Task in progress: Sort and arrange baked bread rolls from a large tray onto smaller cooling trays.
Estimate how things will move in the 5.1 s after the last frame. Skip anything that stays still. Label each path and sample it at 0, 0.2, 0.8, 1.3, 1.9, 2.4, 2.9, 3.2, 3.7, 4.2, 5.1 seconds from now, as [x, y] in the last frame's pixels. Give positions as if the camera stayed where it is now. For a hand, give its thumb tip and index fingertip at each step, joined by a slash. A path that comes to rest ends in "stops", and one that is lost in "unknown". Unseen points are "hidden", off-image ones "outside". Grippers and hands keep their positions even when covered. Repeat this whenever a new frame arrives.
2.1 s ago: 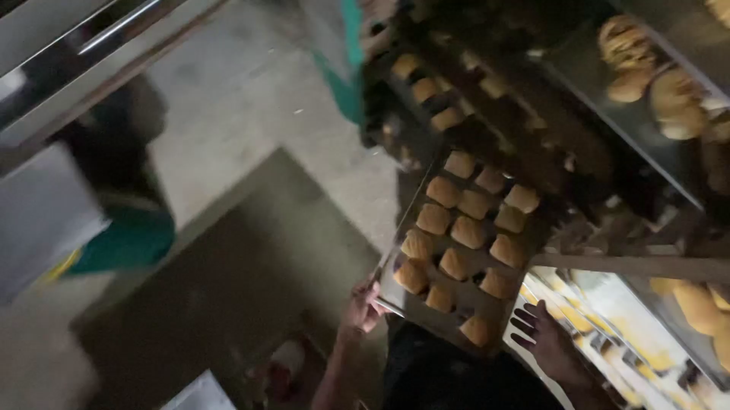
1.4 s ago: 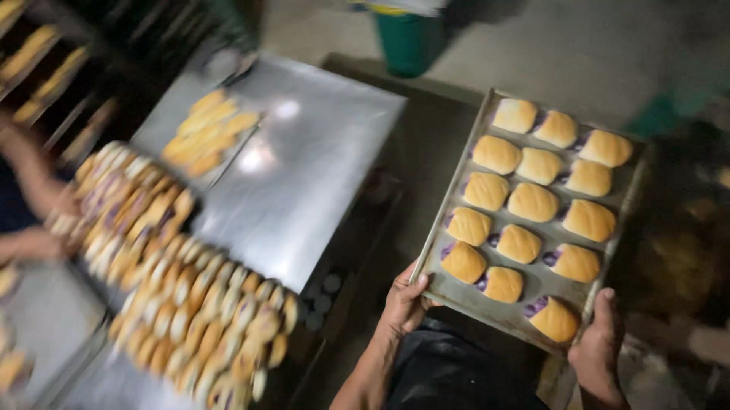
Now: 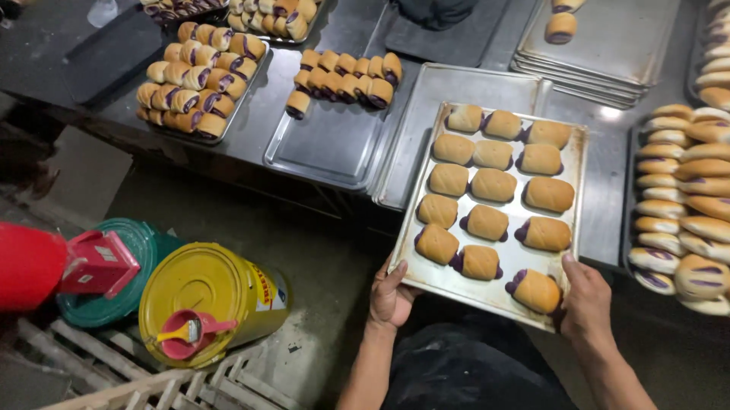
large metal baking tray: [493, 212] [471, 193] [466, 148] stops
purple-filled bread roll: [535, 290] [508, 260] [497, 204] [486, 215] [330, 126] [329, 127] [320, 121] stops
purple-filled bread roll: [436, 244] [421, 219] [420, 185] [420, 185] [420, 185] [420, 185] [420, 185] [420, 185] [413, 185] [359, 127] [326, 113]
purple-filled bread roll: [478, 262] [457, 234] [450, 194] stops
purple-filled bread roll: [437, 210] [422, 190] [418, 162] stops
purple-filled bread roll: [447, 179] [433, 165] [427, 137] stops
purple-filled bread roll: [486, 222] [465, 200] [455, 167] stops
purple-filled bread roll: [545, 233] [517, 210] [502, 171] stops
purple-filled bread roll: [493, 184] [472, 170] [461, 137] stops
purple-filled bread roll: [453, 148] [438, 139] [431, 114] stops
purple-filled bread roll: [493, 154] [473, 144] [462, 113] stops
purple-filled bread roll: [549, 194] [520, 177] [506, 140] stops
purple-filled bread roll: [541, 158] [513, 148] [500, 113] stops
purple-filled bread roll: [547, 134] [520, 128] [508, 91] stops
purple-filled bread roll: [502, 124] [482, 120] [471, 89] stops
purple-filled bread roll: [463, 117] [447, 115] [439, 87] stops
left hand: [404, 264]/[409, 245] [389, 231]/[396, 218] [380, 211]/[378, 201] [353, 199]/[354, 191] [296, 131]/[291, 110] [299, 132]/[298, 112] [298, 131]/[297, 110] [303, 133]/[302, 107] [310, 132]/[310, 110] [308, 132]/[308, 111] [327, 131]/[323, 113]
right hand: [569, 257]/[557, 260] [536, 228]/[530, 238] [501, 200]/[517, 183] [467, 218]/[487, 199] [314, 126]/[330, 114] [312, 121]/[333, 111] [308, 114]/[326, 110] [362, 157]/[373, 147] [418, 205]/[426, 179] [356, 137]/[368, 129] [458, 195]/[472, 177]

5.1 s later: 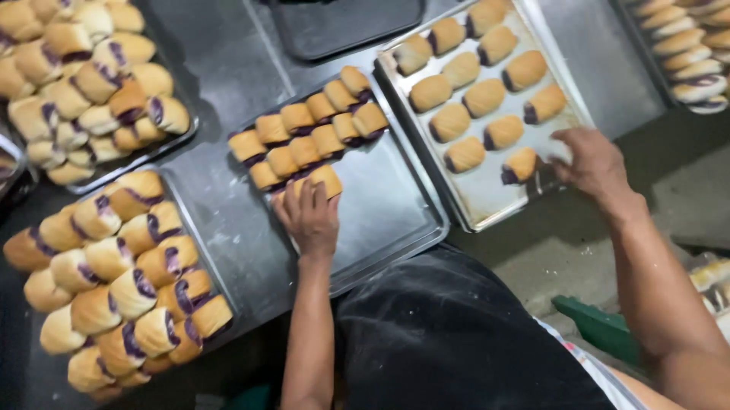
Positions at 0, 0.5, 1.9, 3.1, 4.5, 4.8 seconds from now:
purple-filled bread roll: [520, 165] [500, 163] [342, 175] stops
purple-filled bread roll: [464, 154] [464, 154] [396, 164] hidden [360, 163] [360, 163]
purple-filled bread roll: [449, 122] [449, 122] [449, 122] [384, 148] [382, 155] [382, 155]
purple-filled bread roll: [503, 132] [503, 132] [503, 132] [503, 132] [503, 132] [475, 155]
left hand: [340, 197]/[321, 183] [336, 206]/[314, 185] [356, 194]/[342, 171] [370, 177]/[356, 147] [354, 194]/[335, 172] [410, 178]/[396, 158]
right hand: [552, 160]/[556, 136] [500, 181]/[505, 149] [391, 177]/[410, 155] [381, 152]/[397, 140] [463, 167]/[456, 128] [500, 155]/[490, 128]

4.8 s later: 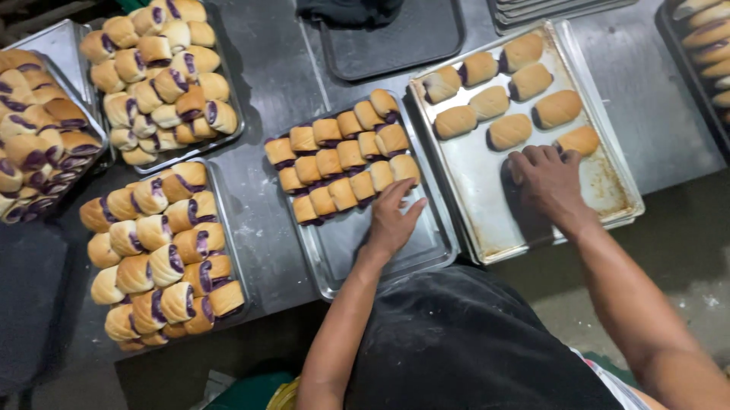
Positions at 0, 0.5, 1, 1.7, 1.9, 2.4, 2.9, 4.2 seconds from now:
purple-filled bread roll: [496, 186] [439, 221] [318, 251] stops
purple-filled bread roll: [577, 142] [577, 157] [540, 159] [335, 243] stops
purple-filled bread roll: [510, 131] [510, 131] [510, 131] [510, 131] [510, 131] [510, 131] [503, 160] [503, 151]
purple-filled bread roll: [455, 122] [455, 122] [455, 122] [455, 122] [455, 122] [455, 122] [460, 119] [424, 208]
purple-filled bread roll: [489, 102] [489, 102] [489, 102] [489, 102] [489, 102] [489, 102] [489, 102] [444, 189]
left hand: [425, 201]/[414, 180] [441, 224]/[433, 209] [321, 250]/[306, 246] [319, 249]/[307, 245] [319, 249]/[307, 246] [312, 244]/[299, 237] [453, 137]/[446, 118] [421, 211]/[424, 194]
right hand: [524, 188]/[516, 160] [588, 177]/[575, 142] [520, 182]/[536, 158] [329, 254]/[349, 232] [327, 254]/[347, 232] [443, 186]/[451, 163] [508, 180]/[509, 142] [491, 159]/[510, 142]

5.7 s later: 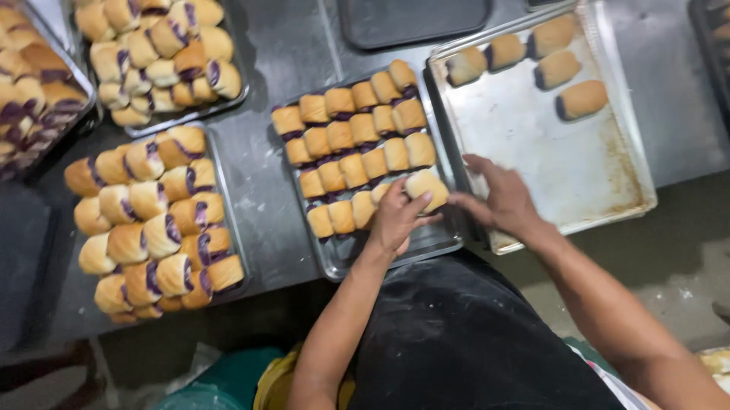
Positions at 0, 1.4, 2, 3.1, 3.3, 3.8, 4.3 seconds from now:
purple-filled bread roll: [582, 100] [439, 190] [431, 195] [452, 187] stops
purple-filled bread roll: [557, 69] [557, 69] [557, 69] [506, 186] [504, 192] [410, 246] [348, 256]
purple-filled bread roll: [552, 35] [552, 35] [552, 35] [552, 35] [555, 106] [518, 161] [374, 254]
left hand: [429, 196]/[422, 178] [427, 219]/[412, 186] [395, 230]/[384, 200] [511, 172]/[497, 167] [513, 189]/[491, 176] [413, 254]/[402, 240] [346, 262]/[336, 238]
right hand: [458, 194]/[476, 153] [440, 211]/[446, 183] [424, 221]/[426, 189] [526, 177]/[531, 158] [543, 121]/[577, 94] [512, 176]/[519, 147] [384, 274]/[378, 233]

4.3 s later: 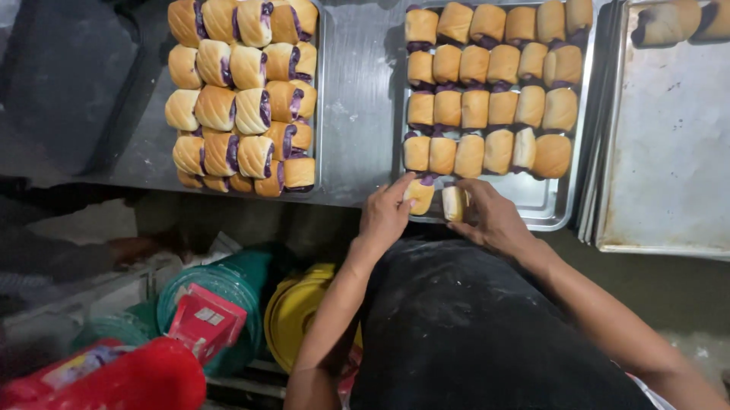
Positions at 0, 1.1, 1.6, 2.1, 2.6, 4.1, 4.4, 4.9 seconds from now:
purple-filled bread roll: [419, 196] [421, 193] [417, 194] [404, 191] [404, 191] [404, 191] [404, 191] hidden
purple-filled bread roll: [454, 203] [444, 193] [451, 197] [471, 194] [471, 194] hidden hidden hidden
purple-filled bread roll: [716, 18] [716, 18] [716, 18] outside [711, 120] [494, 199] [491, 193] [495, 184]
purple-filled bread roll: [666, 23] [666, 23] [666, 23] [666, 23] [666, 23] [469, 198] [467, 199] [469, 190]
left hand: [413, 202]/[411, 174] [417, 214]/[412, 178] [419, 214]/[414, 179] [435, 205]/[418, 174] [596, 133]/[596, 96] [464, 214]/[477, 183] [464, 221]/[472, 185] [463, 218]/[470, 178]
right hand: [452, 226]/[461, 182] [442, 216]/[460, 189] [442, 219]/[457, 193] [705, 55]/outside [688, 127]/[713, 105] [480, 219]/[501, 179] [478, 210]/[504, 176] [482, 201]/[510, 169]

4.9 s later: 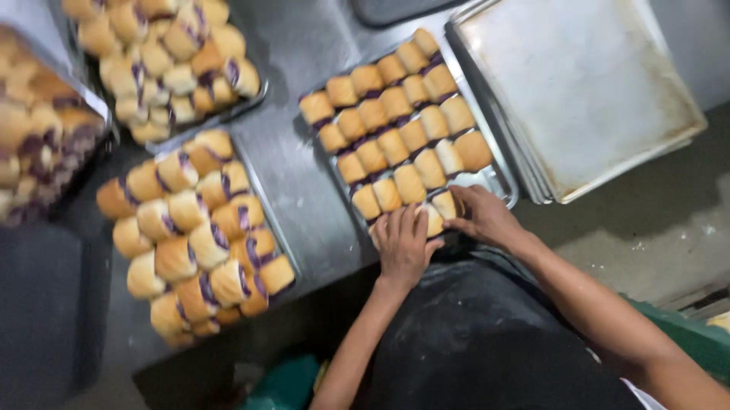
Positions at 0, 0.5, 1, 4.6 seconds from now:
purple-filled bread roll: [446, 205] [460, 188] hidden hidden
left hand: [439, 244]/[424, 210] [458, 191]/[452, 165] [718, 173]/outside outside
right hand: [447, 222]/[453, 186] [530, 208]/[541, 182] [709, 222]/[718, 202] outside

